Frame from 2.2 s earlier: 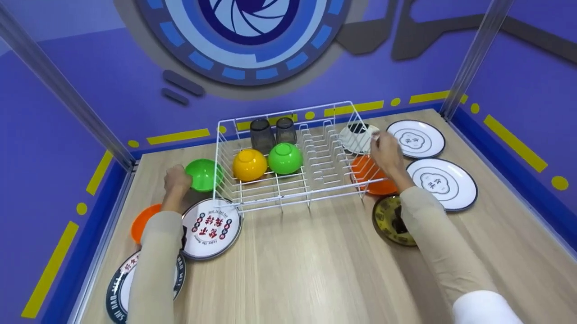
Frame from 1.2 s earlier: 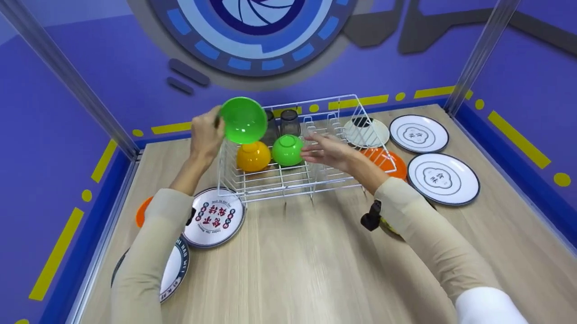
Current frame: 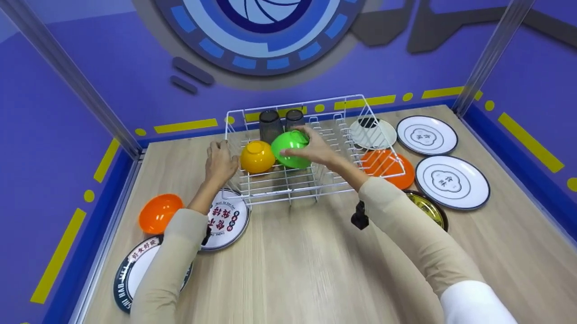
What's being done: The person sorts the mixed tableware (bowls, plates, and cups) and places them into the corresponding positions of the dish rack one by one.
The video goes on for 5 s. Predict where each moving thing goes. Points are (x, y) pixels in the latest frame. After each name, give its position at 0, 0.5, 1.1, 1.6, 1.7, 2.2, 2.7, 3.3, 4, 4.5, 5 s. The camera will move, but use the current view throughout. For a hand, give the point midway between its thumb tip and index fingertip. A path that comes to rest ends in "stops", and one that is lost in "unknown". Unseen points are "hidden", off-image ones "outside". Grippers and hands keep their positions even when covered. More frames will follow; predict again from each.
green bowl: (291, 149) (294, 166) (302, 176) (298, 182) stops
orange bowl: (161, 214) (161, 214) (161, 214) (161, 214) (161, 214) (161, 214) (161, 214) (161, 214) (163, 214) (164, 204) (182, 156)
left hand: (235, 152) (232, 156) (233, 155) (234, 155) (234, 155) (233, 155) (234, 155) (217, 154) (143, 214) (147, 204) (164, 152)
right hand: (291, 145) (290, 166) (295, 178) (298, 184) (298, 185) (297, 179) (375, 139) (384, 136) (384, 136) (385, 137) (381, 128)

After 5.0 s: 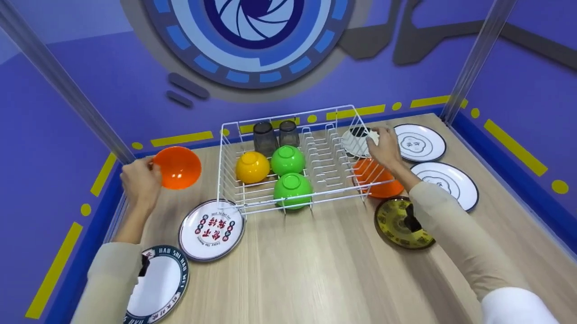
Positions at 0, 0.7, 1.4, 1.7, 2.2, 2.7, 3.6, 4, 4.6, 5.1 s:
orange bowl: (177, 167) (273, 157) (270, 156) (258, 170) (253, 193) (253, 200) stops
left hand: (160, 165) (258, 142) (237, 152) (227, 173) (229, 175) (230, 174) (229, 176) (229, 175) (192, 205) (192, 211)
right hand: (371, 137) (291, 153) (270, 153) (259, 171) (255, 197) (254, 199) (356, 152) (377, 147) stops

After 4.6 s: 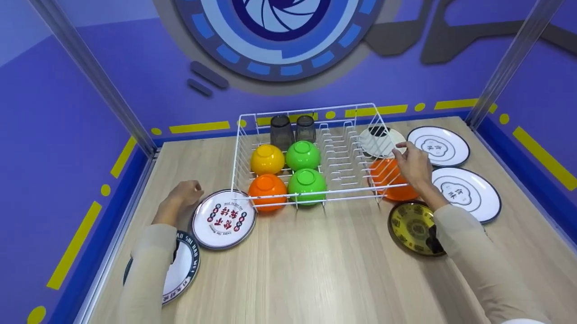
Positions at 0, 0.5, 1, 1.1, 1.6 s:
white plate with red characters: (224, 219) (222, 215) (209, 201) (203, 196) (194, 140)
left hand: (207, 193) (206, 199) (185, 196) (180, 193) (168, 154)

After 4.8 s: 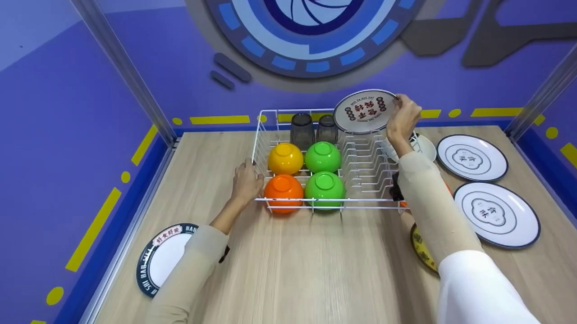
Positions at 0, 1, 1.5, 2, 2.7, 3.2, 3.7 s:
white plate with red characters: (366, 111) (365, 126) stops
plate with dark lettered rim: (174, 261) (174, 261) (174, 261) (174, 261) (173, 260) (173, 259) (175, 244)
right hand: (395, 102) (392, 114) (428, 148) (425, 164) stops

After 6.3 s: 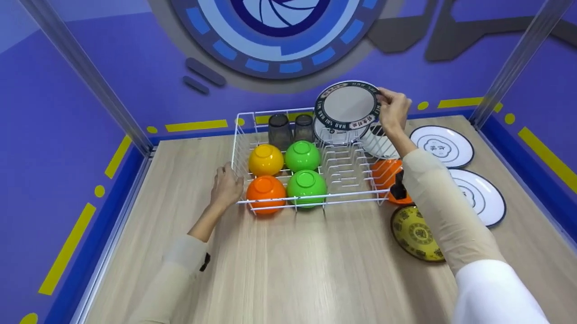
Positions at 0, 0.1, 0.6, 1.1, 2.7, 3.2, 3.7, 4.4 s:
plate with dark lettered rim: hidden (348, 105) (342, 121) (344, 126) (338, 127) stops
white plate with flower outline: (441, 147) (441, 147) (441, 147) (441, 147) hidden hidden hidden (399, 95)

